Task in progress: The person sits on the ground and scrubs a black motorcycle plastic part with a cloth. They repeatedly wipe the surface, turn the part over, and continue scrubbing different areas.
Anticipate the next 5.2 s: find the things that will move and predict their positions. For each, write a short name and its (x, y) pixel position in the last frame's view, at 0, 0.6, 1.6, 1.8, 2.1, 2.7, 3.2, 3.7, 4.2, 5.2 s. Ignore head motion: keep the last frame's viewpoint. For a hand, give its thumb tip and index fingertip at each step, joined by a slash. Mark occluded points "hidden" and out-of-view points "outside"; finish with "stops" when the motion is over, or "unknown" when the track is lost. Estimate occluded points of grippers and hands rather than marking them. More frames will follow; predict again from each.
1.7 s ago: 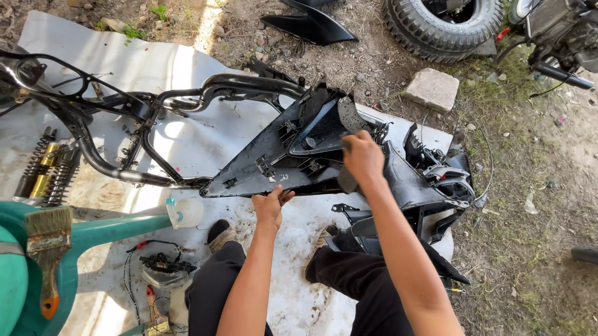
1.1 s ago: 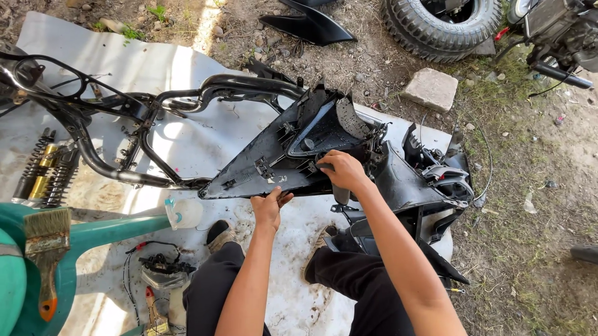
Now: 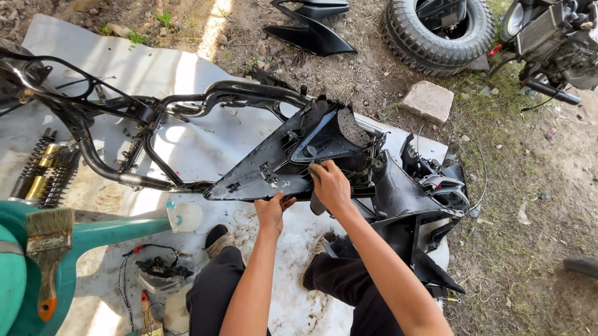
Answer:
dark gray cloth: (318, 200) (329, 208) (359, 204) (358, 206) (340, 194) (348, 190) (339, 190) (335, 198) (310, 191) (352, 174)
right hand: (312, 174)/(311, 167) (329, 183)/(331, 179) (361, 177)/(362, 172) (358, 175)/(360, 173) (332, 167)/(334, 164) (352, 161)/(356, 156) (324, 171)/(325, 165) (323, 177)/(322, 172) (300, 161)/(303, 155) (350, 147)/(352, 149)

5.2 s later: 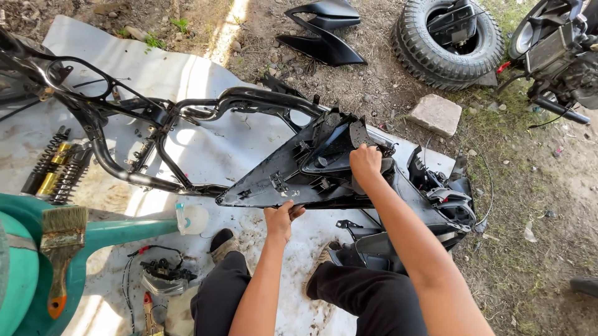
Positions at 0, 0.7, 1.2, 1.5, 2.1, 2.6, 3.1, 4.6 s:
dark gray cloth: (359, 183) (333, 189) (341, 190) (336, 191) (357, 179) (337, 187) (354, 177) (333, 191)
right hand: (358, 156)/(360, 158) (315, 175)/(307, 169) (331, 172)/(324, 168) (318, 172)/(313, 168) (359, 153)/(360, 154) (329, 168)/(324, 163) (355, 158)/(352, 154) (311, 173)/(306, 168)

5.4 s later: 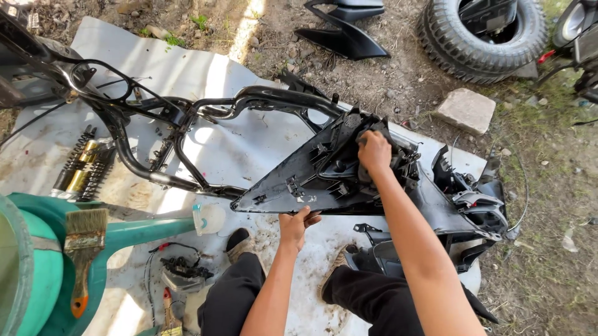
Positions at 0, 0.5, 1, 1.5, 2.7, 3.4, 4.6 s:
dark gray cloth: (364, 168) (348, 190) (358, 188) (335, 173) (413, 161) (377, 147) (378, 207)
right hand: (361, 143)/(362, 138) (328, 176)/(327, 169) (353, 159)/(357, 153) (328, 172)/(331, 168) (391, 158)/(396, 157) (374, 135)/(377, 131) (361, 185)/(364, 170)

